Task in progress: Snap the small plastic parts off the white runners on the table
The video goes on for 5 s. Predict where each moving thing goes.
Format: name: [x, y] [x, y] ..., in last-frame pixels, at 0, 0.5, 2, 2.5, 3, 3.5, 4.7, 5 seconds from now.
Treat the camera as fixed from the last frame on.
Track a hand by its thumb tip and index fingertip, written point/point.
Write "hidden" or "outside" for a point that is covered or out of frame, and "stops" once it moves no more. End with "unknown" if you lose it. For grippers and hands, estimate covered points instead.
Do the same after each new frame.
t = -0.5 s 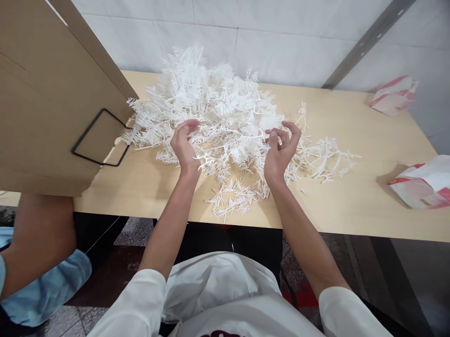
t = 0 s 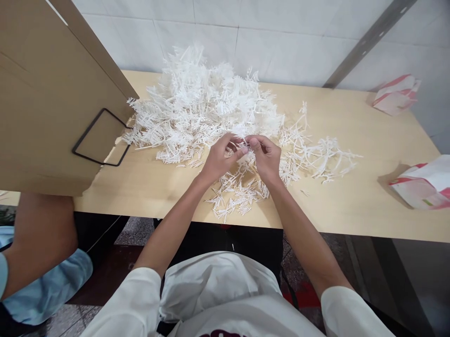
left hand: [249, 149]/[243, 144] [246, 148]/[240, 146] [244, 149]/[242, 155] [246, 147]/[239, 152] [245, 148]/[243, 151] [242, 144]/[239, 148] [239, 150]/[236, 153] [245, 150]/[239, 155]
right hand: [251, 139]/[246, 141] [245, 144]/[241, 141] [248, 142]/[245, 150] [239, 147]/[243, 144] [248, 141]/[250, 147] [254, 139]/[252, 146] [240, 155]/[243, 160] [244, 156]/[247, 163]

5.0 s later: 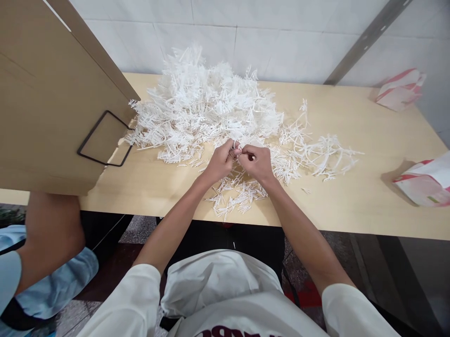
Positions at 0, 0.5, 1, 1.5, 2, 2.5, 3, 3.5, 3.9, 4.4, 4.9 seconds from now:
left hand: [243, 149]/[237, 154] [242, 144]/[238, 143] [231, 159]/[236, 156] [238, 143]/[235, 147] [235, 138]/[230, 144] [234, 138]/[243, 135] [231, 134]/[239, 143] [242, 144]/[236, 140] [245, 147]/[238, 147] [241, 147]/[235, 156] [241, 147]/[235, 151]
right hand: [243, 155]/[245, 162] [239, 149]/[241, 154] [239, 158]/[245, 161] [241, 146]/[238, 154] [235, 154]/[235, 158] [234, 147]/[235, 143] [245, 145]/[239, 147] [237, 146]/[239, 142] [243, 141]/[241, 143] [240, 144]/[239, 146] [239, 145]/[238, 146]

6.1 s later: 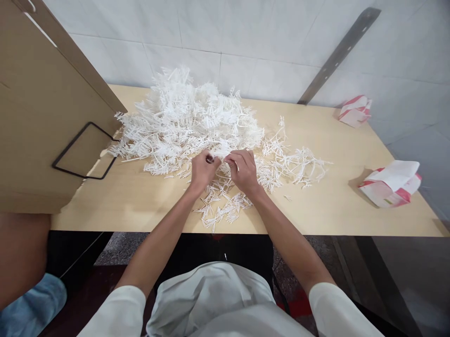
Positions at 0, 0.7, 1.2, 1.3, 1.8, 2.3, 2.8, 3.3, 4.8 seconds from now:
left hand: [217, 158]/[212, 162] [231, 156]/[225, 160] [232, 156]/[227, 159] [231, 155]/[226, 159] [229, 152]/[226, 153] [227, 155]/[223, 158] [233, 160]/[225, 163] [222, 152]/[219, 153] [220, 151]/[216, 153]
right hand: [227, 162]/[224, 162] [227, 155]/[228, 158] [231, 153]/[230, 158] [230, 153]/[229, 157] [228, 155]/[226, 151] [226, 158]/[225, 159] [229, 160]/[228, 165] [223, 159]/[223, 164] [225, 162]/[225, 164]

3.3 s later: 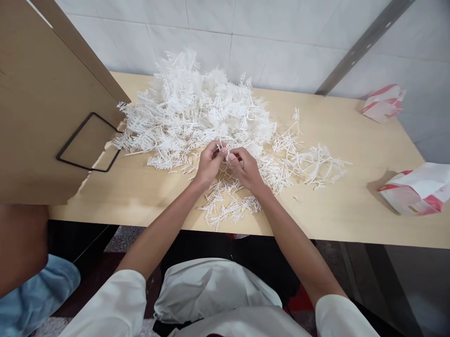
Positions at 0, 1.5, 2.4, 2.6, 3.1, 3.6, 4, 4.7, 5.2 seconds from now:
left hand: [228, 147]/[225, 148] [226, 146]/[222, 148] [222, 143]/[219, 151] [225, 143]/[222, 147] [234, 151]/[233, 156] [233, 151]/[229, 152] [232, 156]/[231, 154] [228, 156]/[223, 160] [225, 147]/[220, 147]
right hand: [230, 155]/[230, 160] [231, 158]/[232, 160] [229, 171]/[235, 178] [227, 170]/[230, 176] [243, 147]/[239, 144] [233, 154]/[235, 153] [235, 158]/[239, 159] [236, 160]/[241, 163] [237, 156]/[236, 152]

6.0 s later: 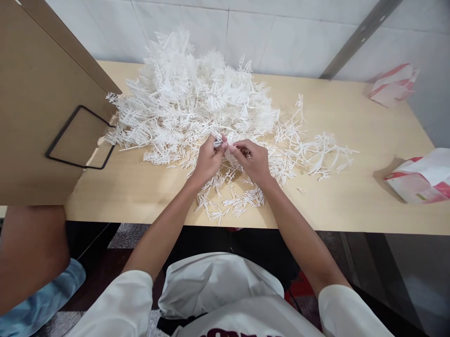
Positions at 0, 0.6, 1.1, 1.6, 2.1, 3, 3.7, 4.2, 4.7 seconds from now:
left hand: [229, 142]/[226, 143] [221, 139]/[220, 139] [230, 141]/[228, 143] [231, 147]/[229, 148] [229, 143]/[227, 144] [234, 153]/[233, 156] [230, 152]/[228, 154] [235, 147]/[230, 154] [235, 148]/[229, 154]
right hand: [230, 148]/[231, 150] [235, 147]/[229, 146] [229, 148]/[229, 145] [233, 152]/[234, 153] [234, 144]/[235, 145] [240, 155]/[242, 159] [250, 153]/[248, 159] [233, 147]/[232, 144] [232, 150]/[233, 148]

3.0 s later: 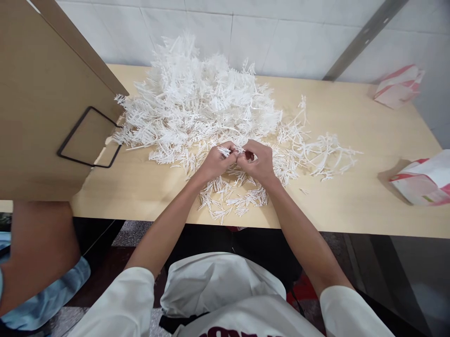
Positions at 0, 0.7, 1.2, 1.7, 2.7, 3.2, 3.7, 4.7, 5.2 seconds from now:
left hand: [236, 153]/[236, 156] [233, 151]/[230, 154] [238, 147]/[233, 154] [237, 148]/[232, 153] [227, 142]/[224, 150] [235, 148]/[235, 150] [239, 148]/[236, 150] [234, 155]/[235, 142] [238, 150]/[237, 144]
right hand: [242, 155]/[244, 159] [253, 153]/[251, 159] [236, 147]/[235, 144] [234, 150]/[235, 148] [246, 150]/[252, 157] [238, 148]/[234, 146] [258, 135]/[253, 149] [232, 154]/[231, 148] [246, 139]/[247, 137]

